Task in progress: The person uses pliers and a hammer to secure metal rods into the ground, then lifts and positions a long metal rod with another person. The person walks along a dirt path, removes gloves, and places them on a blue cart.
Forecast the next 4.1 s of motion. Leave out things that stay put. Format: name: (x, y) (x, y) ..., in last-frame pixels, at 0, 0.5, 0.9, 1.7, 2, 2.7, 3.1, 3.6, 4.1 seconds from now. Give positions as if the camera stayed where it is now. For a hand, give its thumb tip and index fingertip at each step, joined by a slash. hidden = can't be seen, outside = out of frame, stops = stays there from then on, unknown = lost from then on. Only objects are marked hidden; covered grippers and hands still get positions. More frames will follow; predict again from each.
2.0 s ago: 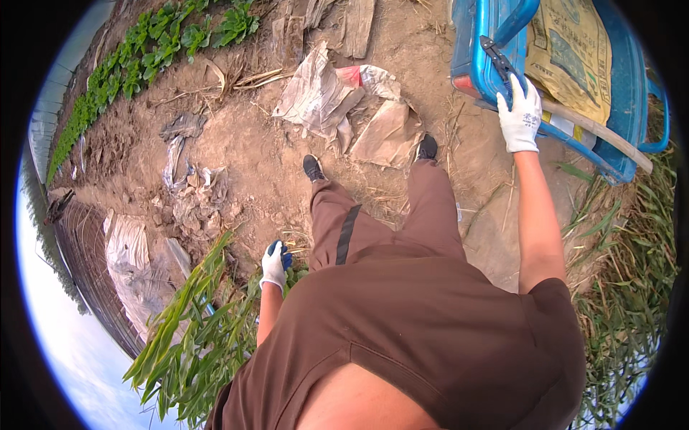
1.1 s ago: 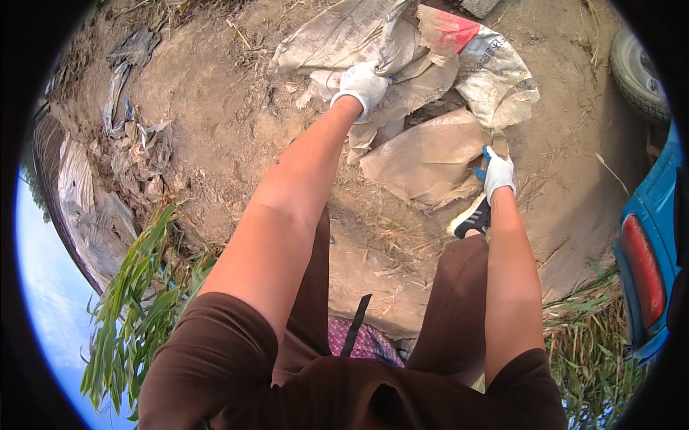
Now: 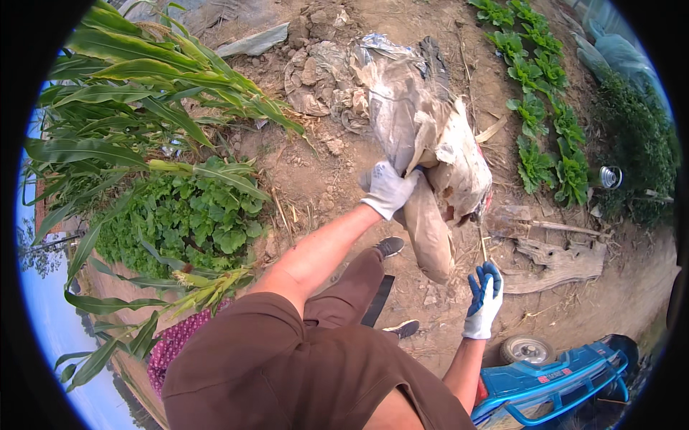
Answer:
torn beige sack with red patch: (425, 156) (334, 101) stops
blue and white work gloves: hidden hidden hidden hidden hidden hidden (480, 334) (499, 330) (453, 347)
left hand: (414, 172)/(392, 158) (381, 147)/(409, 168) (488, 389)/(501, 379) (498, 417)/(493, 409) (489, 414)/(483, 410) (498, 426)/(487, 425) outside (525, 418)/(509, 418) (489, 424)/(484, 413)
right hand: (489, 276)/(488, 266) (485, 320)/(492, 308) (506, 369)/(493, 366) (512, 426)/(510, 418) (503, 414)/(498, 407) (503, 421)/(497, 411) outside outside outside/(488, 423)

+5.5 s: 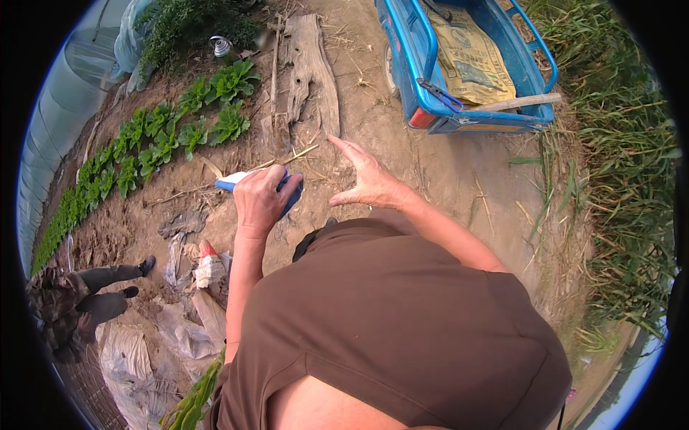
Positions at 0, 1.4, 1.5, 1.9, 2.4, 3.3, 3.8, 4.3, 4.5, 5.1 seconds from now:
blue and white work gloves: (264, 187) (429, 86) (429, 86) (429, 86) (429, 86) (429, 86) (429, 86) (429, 86) (429, 86) (419, 100)
left hand: (295, 178)/(276, 184) (314, 199)/(308, 193) (310, 202)/(303, 196) (303, 220)/(296, 212) (304, 219)/(297, 211) (304, 221)/(295, 213) (299, 224)/(292, 214) (294, 207)/(291, 200) (312, 180)/(306, 174) (355, 124)/(349, 119)
right hand: (330, 203)/(328, 141) (424, 149)/(428, 148) (420, 163)/(424, 161) (407, 171)/(410, 167) (410, 175)/(412, 171) (410, 175)/(413, 172) (410, 175)/(416, 181) (425, 115)/(426, 125) (425, 99)/(426, 111) (418, 103)/(415, 112)

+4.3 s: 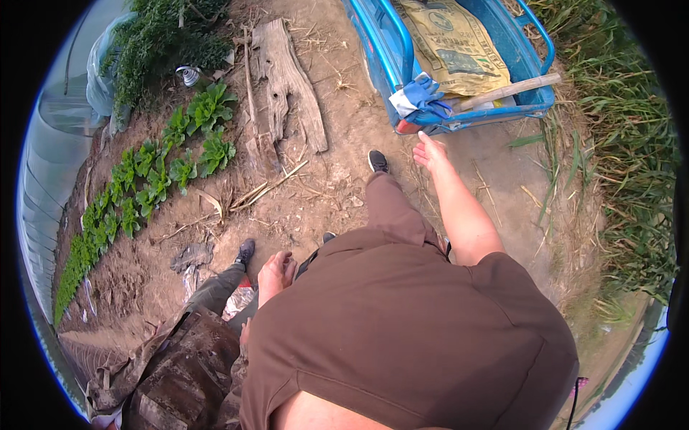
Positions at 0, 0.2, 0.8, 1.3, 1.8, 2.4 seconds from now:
blue and white work gloves: (416, 97) (416, 97) (409, 111) (423, 107) (448, 86) (448, 86)
left hand: (293, 263)/(288, 256) (305, 235)/(298, 227) (337, 177)/(330, 170) (331, 144)/(326, 137) (338, 134)/(331, 129) (310, 94)/(306, 91)
right hand: (417, 132)/(419, 140) (415, 109)/(418, 122) (409, 114)/(407, 123) (428, 98)/(427, 102) (493, 71)/(497, 77) outside

